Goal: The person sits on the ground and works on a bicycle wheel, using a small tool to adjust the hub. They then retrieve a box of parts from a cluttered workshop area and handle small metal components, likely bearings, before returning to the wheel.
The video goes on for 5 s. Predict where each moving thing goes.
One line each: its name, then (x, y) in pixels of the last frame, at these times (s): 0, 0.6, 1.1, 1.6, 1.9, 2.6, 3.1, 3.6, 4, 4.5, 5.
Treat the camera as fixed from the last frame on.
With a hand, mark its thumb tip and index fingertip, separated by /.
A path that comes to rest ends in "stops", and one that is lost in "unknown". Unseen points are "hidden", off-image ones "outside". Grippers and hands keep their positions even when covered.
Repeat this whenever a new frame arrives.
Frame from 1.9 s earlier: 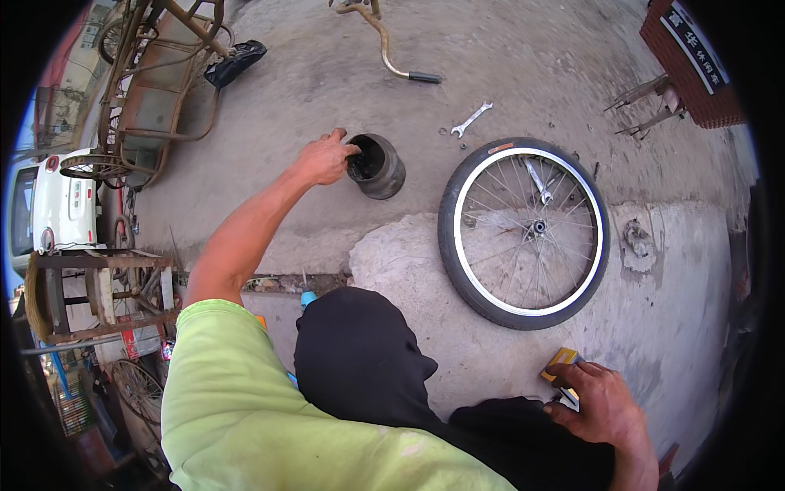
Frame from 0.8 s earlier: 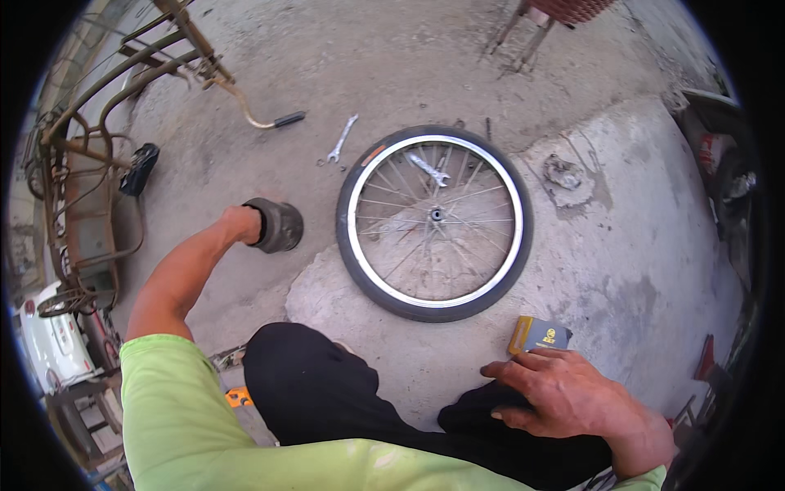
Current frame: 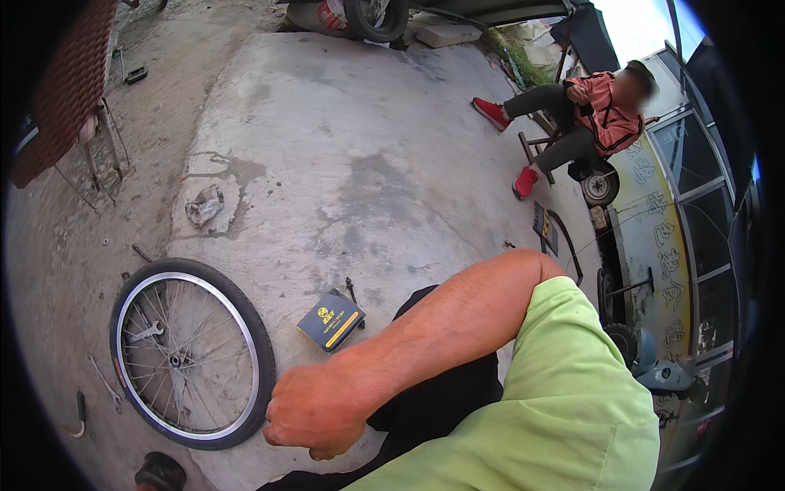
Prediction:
spoked bicycle wheel with black tire: (186, 356) (186, 356) (186, 356) (186, 356) (186, 356) (186, 356) (188, 372) (158, 409) (158, 391) (156, 323) (145, 282)
left hand: (134, 457)/(133, 459) (135, 465)/(132, 467) outside outside outside (70, 419)/(62, 391) (96, 439)/(86, 412) unknown
right hand: (322, 444)/(309, 426) (340, 454)/(315, 433) outside outside outside (226, 326)/(245, 307) (217, 346)/(235, 338) (148, 462)/(146, 426) unknown

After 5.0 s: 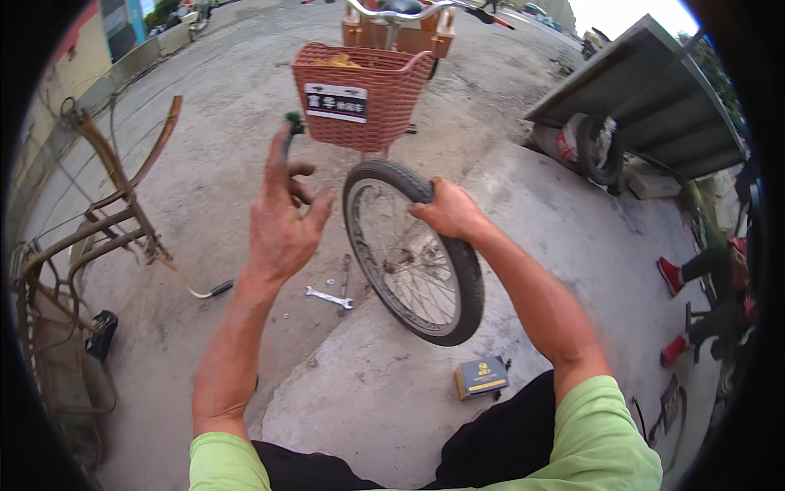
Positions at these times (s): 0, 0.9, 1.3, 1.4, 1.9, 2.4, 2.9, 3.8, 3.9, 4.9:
spoked bicycle wheel with black tire: (407, 255) (404, 255) (406, 254) (405, 254) (406, 255) (408, 255) (405, 258) (402, 260) (401, 260) (407, 277)
left hand: (326, 193)/(284, 127) (365, 293)/(364, 273) (371, 291)/(369, 272) (371, 290)/(370, 270) (372, 289)/(376, 269) (378, 301)/(384, 280) (376, 294)/(378, 270) (378, 283)/(385, 275) (375, 283)/(383, 275) (366, 318)/(366, 297)
right hand: (413, 212)/(428, 202) (410, 215)/(425, 203) (412, 211)/(428, 200) (412, 211)/(428, 201) (412, 212)/(427, 202) (415, 211)/(430, 198) (413, 214)/(427, 204) (416, 215)/(429, 204) (415, 216)/(429, 205) (421, 242)/(428, 220)

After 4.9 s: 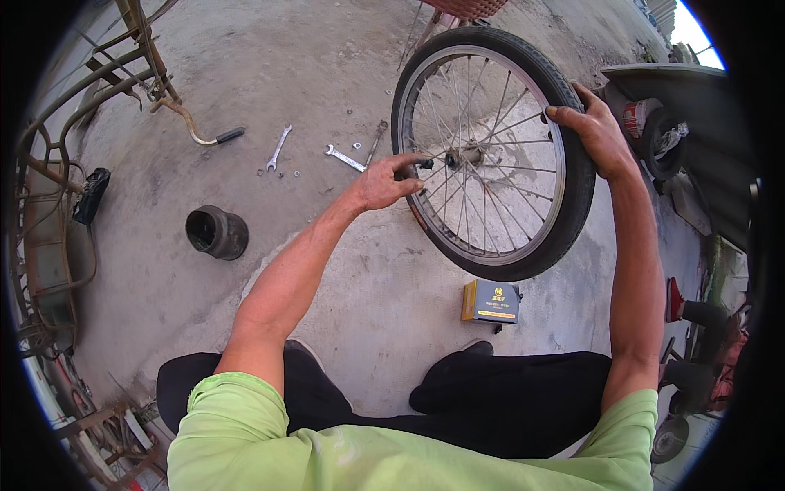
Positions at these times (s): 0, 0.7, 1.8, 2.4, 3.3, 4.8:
spoked bicycle wheel with black tire: (482, 155) (494, 168) (488, 158) (488, 157) (489, 158) (493, 162)
left hand: (417, 185)/(423, 160) (424, 190)/(455, 169) (422, 191)/(446, 171) (432, 204)/(451, 167) (461, 187)/(464, 168) (447, 155)/(451, 132)
right hand: (546, 112)/(549, 95) (551, 109)/(556, 92) (540, 99)/(549, 79) (540, 96)/(545, 82) (543, 93)/(546, 84) (546, 72)/(545, 52)

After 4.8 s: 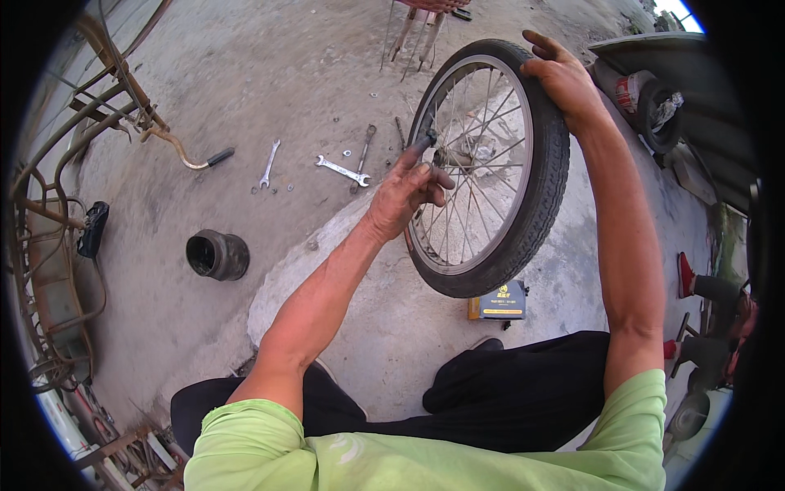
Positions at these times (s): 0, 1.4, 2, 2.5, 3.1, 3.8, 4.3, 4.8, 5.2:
spoked bicycle wheel with black tire: (476, 164) (473, 130) (473, 125) (469, 123) (467, 120) (467, 118) (463, 120) (452, 118) (436, 112)
left hand: (423, 164)/(429, 137) (444, 180)/(431, 143) (434, 171)/(434, 132) (429, 164)/(438, 134) (438, 142)/(436, 129) (463, 148)/(442, 133) (423, 130)/(448, 136) (373, 125)/(405, 122) (397, 151)/(391, 138)
right hand: (522, 60)/(520, 38) (531, 82)/(563, 82) (526, 79)/(557, 77) (523, 75)/(555, 74) (521, 73)/(550, 72) (521, 74)/(551, 72) (518, 75)/(550, 74) (504, 82)/(526, 66) (495, 136)/(509, 111)

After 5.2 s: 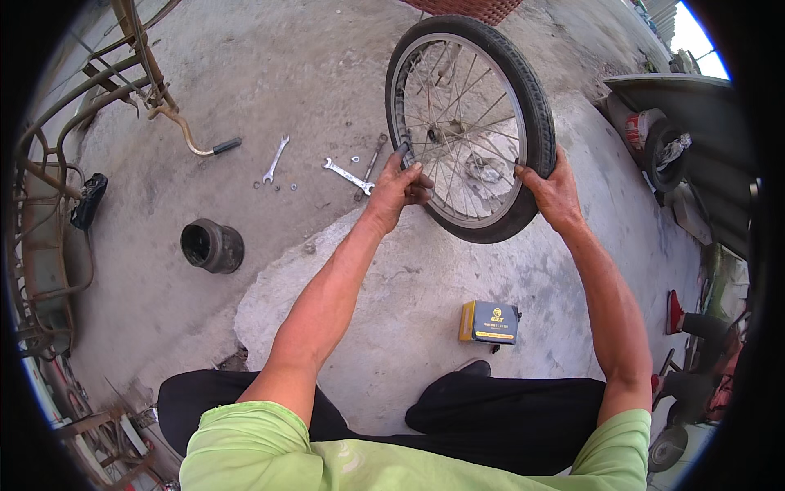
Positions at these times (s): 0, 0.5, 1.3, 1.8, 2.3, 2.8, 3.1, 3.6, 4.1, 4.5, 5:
spoked bicycle wheel with black tire: (462, 130) (492, 177) (490, 164) stops
left hand: (417, 164)/(410, 149) (449, 218)/(429, 168) (437, 199)/(448, 158) (458, 192)/(449, 158) (455, 187)/(452, 167) (455, 199)/(443, 153) (455, 204)/(442, 154) (444, 197)/(441, 147) (439, 201)/(441, 154) (416, 178)/(449, 151) (419, 184)/(445, 152)
right hand: (520, 163)/(534, 140) (562, 132)/(564, 131) (557, 123)/(558, 123) (552, 123)/(553, 122) (557, 122)/(558, 119) (554, 120)/(555, 118) (553, 119)/(557, 116) (552, 113)/(556, 111) stops

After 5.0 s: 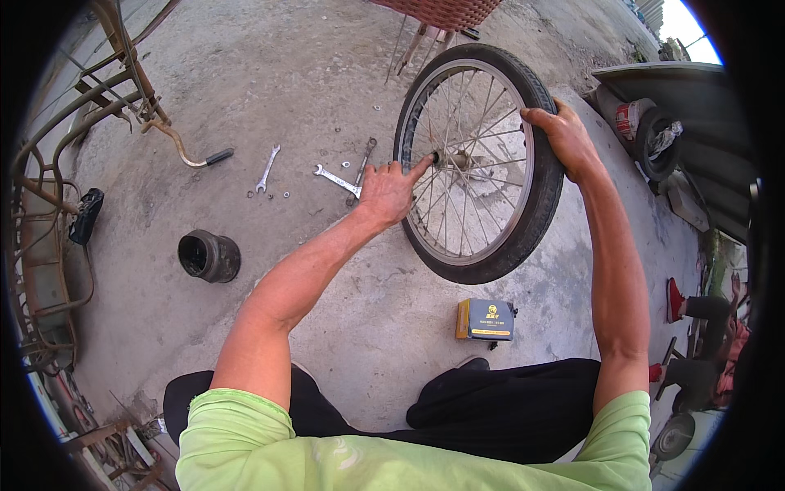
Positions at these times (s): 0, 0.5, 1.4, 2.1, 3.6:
spoked bicycle wheel with black tire: (470, 162) (468, 162) (472, 161) (465, 166) (454, 172)
left hand: (405, 188)/(428, 155) (415, 198)/(431, 159) (446, 185)/(443, 169) (228, 208)/(213, 202) (227, 307)/(209, 283)
right hand: (526, 111)/(530, 109) (525, 112)/(529, 110) (524, 111)/(528, 108) (544, 109)/(545, 104) (536, 106)/(537, 106)

